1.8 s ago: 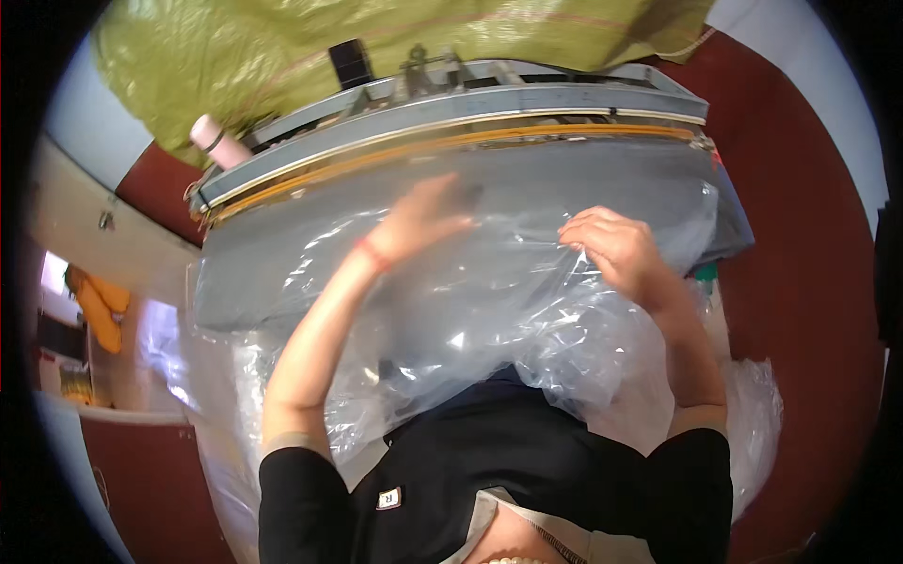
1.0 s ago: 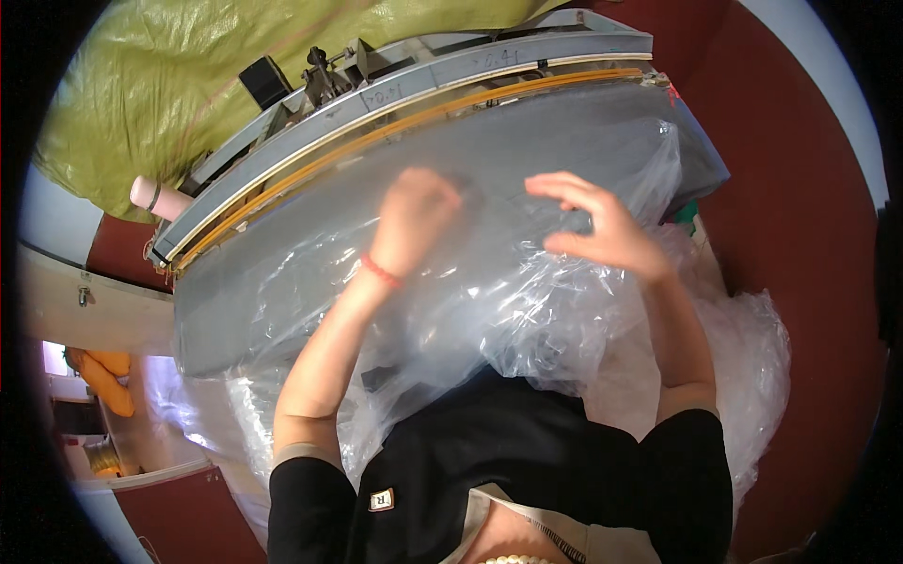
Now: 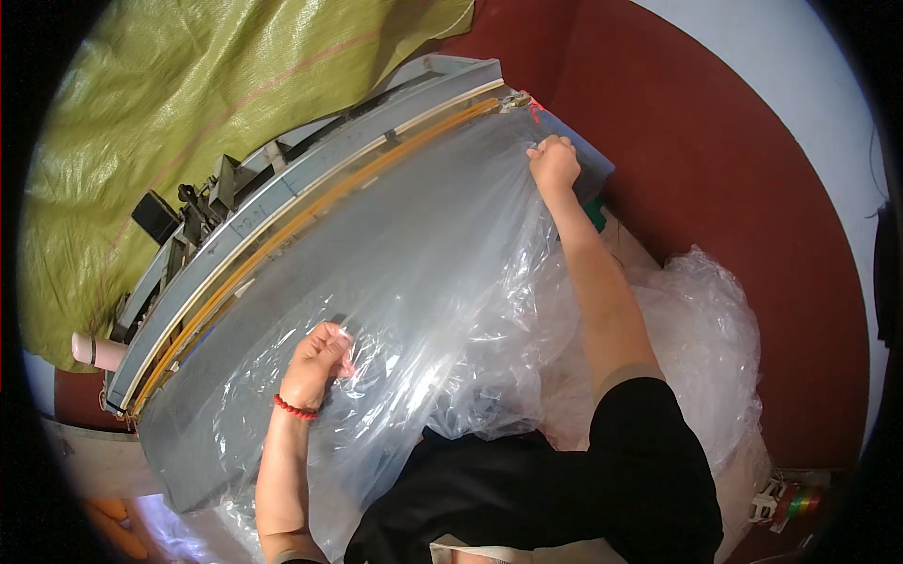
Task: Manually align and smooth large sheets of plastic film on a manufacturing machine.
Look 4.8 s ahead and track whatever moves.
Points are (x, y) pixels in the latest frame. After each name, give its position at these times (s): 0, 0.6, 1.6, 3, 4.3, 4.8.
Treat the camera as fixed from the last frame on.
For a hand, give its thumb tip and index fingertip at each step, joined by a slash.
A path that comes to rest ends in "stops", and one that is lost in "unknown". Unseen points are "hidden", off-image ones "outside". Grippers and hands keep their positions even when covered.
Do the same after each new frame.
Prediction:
large clear plastic film sheet: (430, 324) (426, 333) (321, 429) (338, 350) (314, 359) (288, 424)
left hand: (348, 339)/(352, 345) (338, 330)/(342, 334) (226, 481)/(206, 469) (131, 374)/(138, 379) (159, 385)/(157, 386) (166, 452)/(159, 444)
right hand: (534, 153)/(544, 148) (526, 147)/(538, 146) (548, 127)/(560, 130) (583, 81)/(585, 87) (481, 88)/(495, 85) (321, 239)/(326, 238)

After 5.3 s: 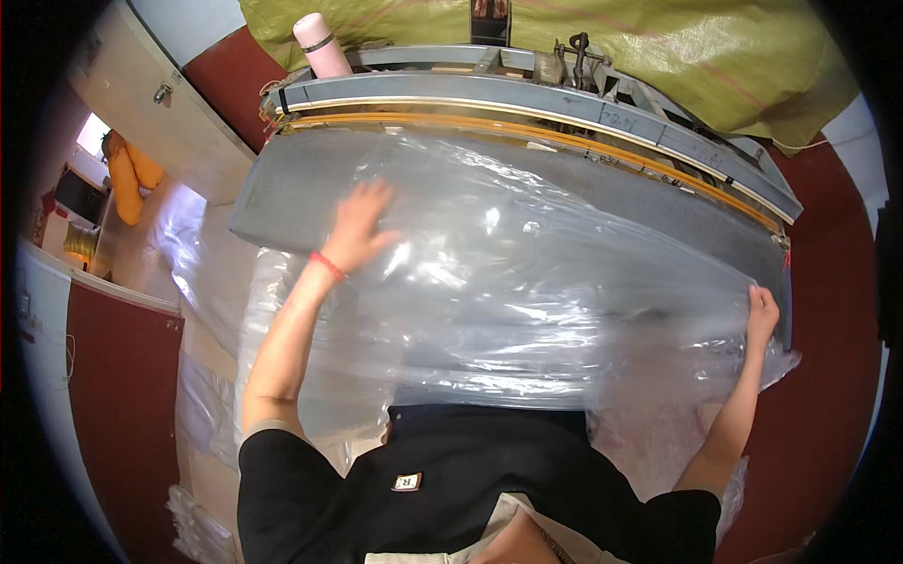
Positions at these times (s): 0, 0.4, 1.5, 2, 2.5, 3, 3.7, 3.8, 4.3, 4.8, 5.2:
large clear plastic film sheet: (508, 289) (519, 305) (518, 291) (523, 289) (524, 289) (545, 278) (539, 246) (538, 246) (542, 270) (557, 295) (501, 272)
left hand: (391, 229)/(393, 189) (373, 258)/(378, 248) (371, 193)/(369, 204) (398, 162)/(396, 151) (426, 150)/(414, 138) (386, 128)/(388, 138) (348, 113)/(342, 119) (343, 114)/(342, 121) (326, 147)/(323, 145) (469, 384)/(473, 375) (247, 285)/(249, 283)
right hand: (754, 289)/(754, 294) (769, 303)/(769, 309) (769, 306)/(769, 310) (772, 309)/(771, 316) (772, 310)/(771, 316) (776, 278)/(770, 283) (748, 209)/(750, 215) (750, 210)/(751, 214) (785, 302)/(800, 308) (767, 345)/(773, 343) (624, 157)/(609, 140)

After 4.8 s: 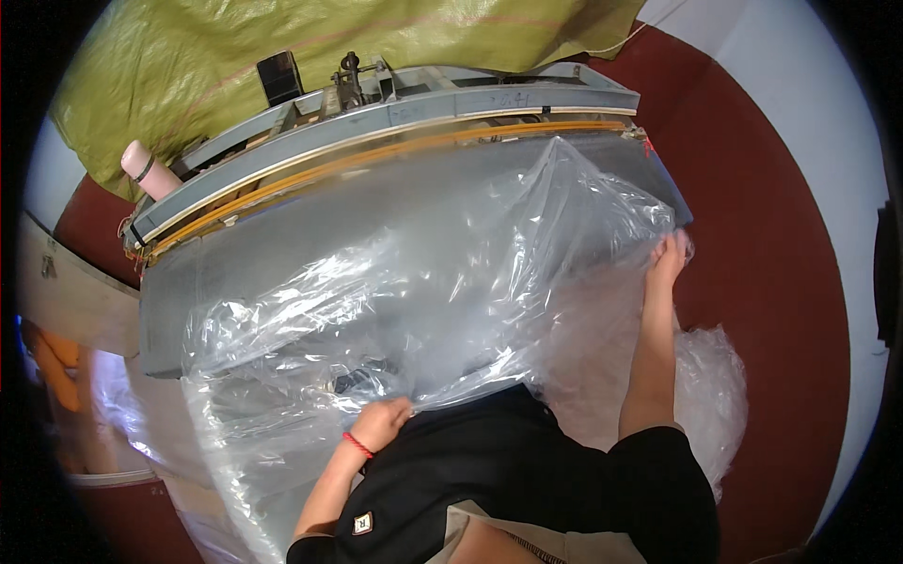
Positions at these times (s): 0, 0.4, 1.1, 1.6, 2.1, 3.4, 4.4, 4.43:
large clear plastic film sheet: (437, 296) (372, 302) (409, 310) (379, 319) (362, 339) (394, 384) (424, 276) (424, 273)
left hand: (404, 413)/(402, 403) (186, 418)/(187, 416) (352, 215)/(331, 199) (311, 227)/(304, 224) (294, 244)/(290, 246) (274, 467)/(275, 465) (164, 252)/(159, 255) (159, 252)/(159, 254)
right hand: (670, 233)/(677, 227) (404, 151)/(394, 141) (391, 194)/(398, 186) (344, 222)/(340, 215) (309, 235)/(312, 235) (733, 233)/(729, 235) (675, 183)/(675, 183) (669, 178)/(671, 178)

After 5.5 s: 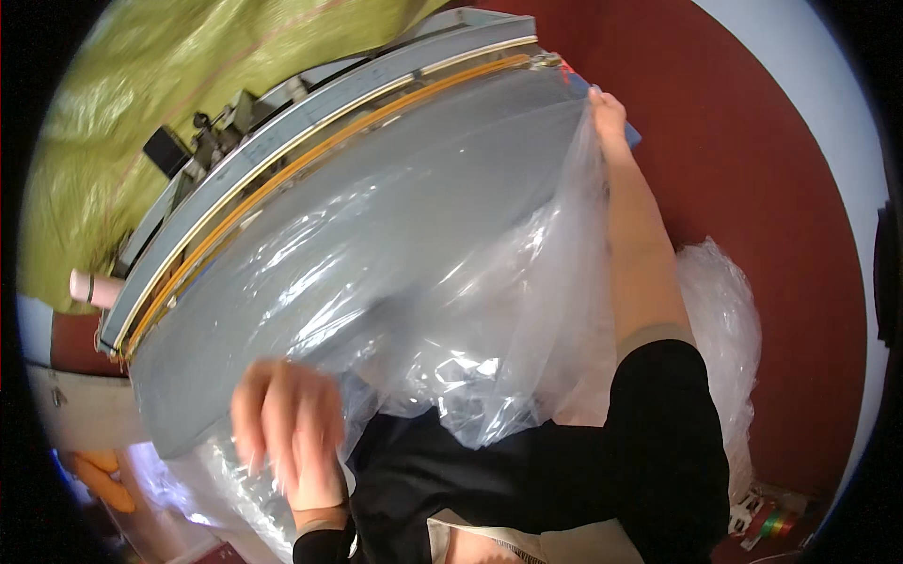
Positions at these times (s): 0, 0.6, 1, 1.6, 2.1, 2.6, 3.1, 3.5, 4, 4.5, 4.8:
large clear plastic film sheet: (423, 296) (341, 363) (331, 350) (333, 320) (309, 343) (311, 344) (341, 301) (346, 268) (341, 263) (309, 295) (281, 364)
left hand: (328, 404)/(349, 415) (205, 509)/(221, 488) (208, 471)/(205, 452) (125, 395)/(111, 371) (190, 371)/(173, 351) (175, 336)/(171, 334) (136, 337)/(146, 342) (135, 349)/(140, 350) (132, 353)/(138, 350) (137, 366)/(138, 366) (149, 391)/(147, 388)
right hand: (597, 91)/(598, 104) (593, 89)/(594, 90) (600, 89)/(601, 87) (609, 91)/(612, 90) (609, 90)/(613, 89) (668, 103)/(663, 102) (623, 73)/(618, 81) (514, 60)/(516, 68) (534, 53)/(531, 58) (572, 70)/(575, 73) (430, 65)/(435, 43)

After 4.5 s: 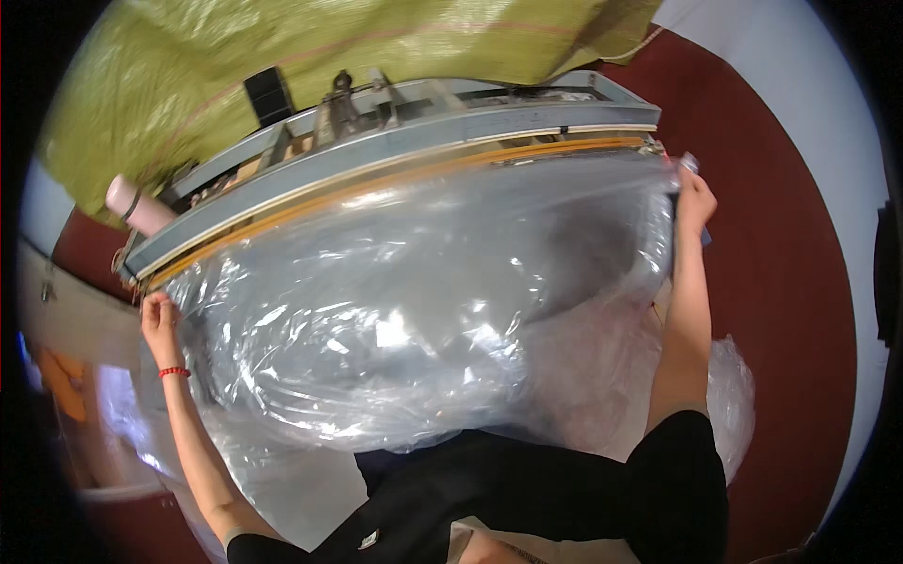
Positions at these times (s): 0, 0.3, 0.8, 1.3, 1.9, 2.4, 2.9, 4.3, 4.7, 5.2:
large clear plastic film sheet: (423, 303) (368, 363) (343, 413) (406, 410) (467, 320) (492, 326) (551, 330) (341, 419) (381, 363) (380, 374)
left hand: (166, 299)/(167, 299) (185, 339)/(184, 335) (212, 423)/(212, 418) (180, 418)/(183, 411) (162, 297)/(151, 298) (538, 317)/(545, 304) (581, 364)/(586, 367) unknown
right hand: (686, 172)/(685, 174) (617, 143)/(624, 124) (305, 289)/(312, 285) (733, 224)/(732, 226) (706, 215)/(709, 219) (705, 213)/(707, 215) (701, 210)/(701, 212) (695, 200)/(699, 203) (704, 206)/(708, 209) (708, 204)/(711, 209)

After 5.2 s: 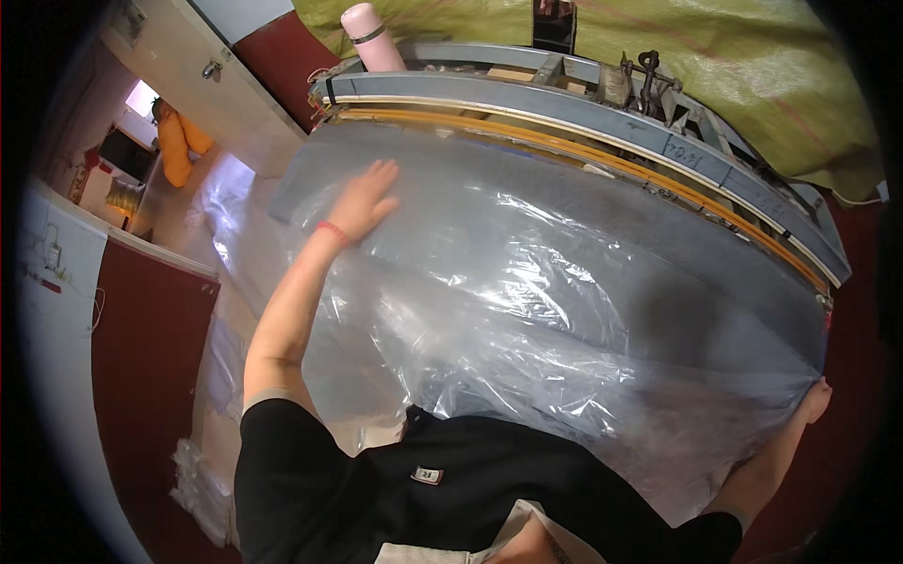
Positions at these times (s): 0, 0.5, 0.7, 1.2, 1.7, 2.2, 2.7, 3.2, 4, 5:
large clear plastic film sheet: (508, 324) (523, 321) (536, 323) (600, 291) (606, 278) (603, 274) (601, 275) (597, 285) (464, 332) (561, 352)
left hand: (397, 201)/(397, 169) (415, 161)/(410, 147) (416, 156)/(409, 153) (350, 119)/(350, 128) (346, 116)/(344, 119) (346, 114)/(337, 113) (328, 122)/(330, 122) (348, 129)/(347, 138) (331, 218)/(334, 219) (348, 151)/(339, 138)
right hand: (825, 379)/(824, 384) (826, 432)/(822, 430) (831, 421)/(826, 421) (825, 308)/(822, 312) (821, 283)/(821, 291) (823, 288)/(827, 295) (829, 289)/(830, 295) (835, 306)/(832, 308) (472, 214)/(477, 207) (818, 389)/(818, 397)

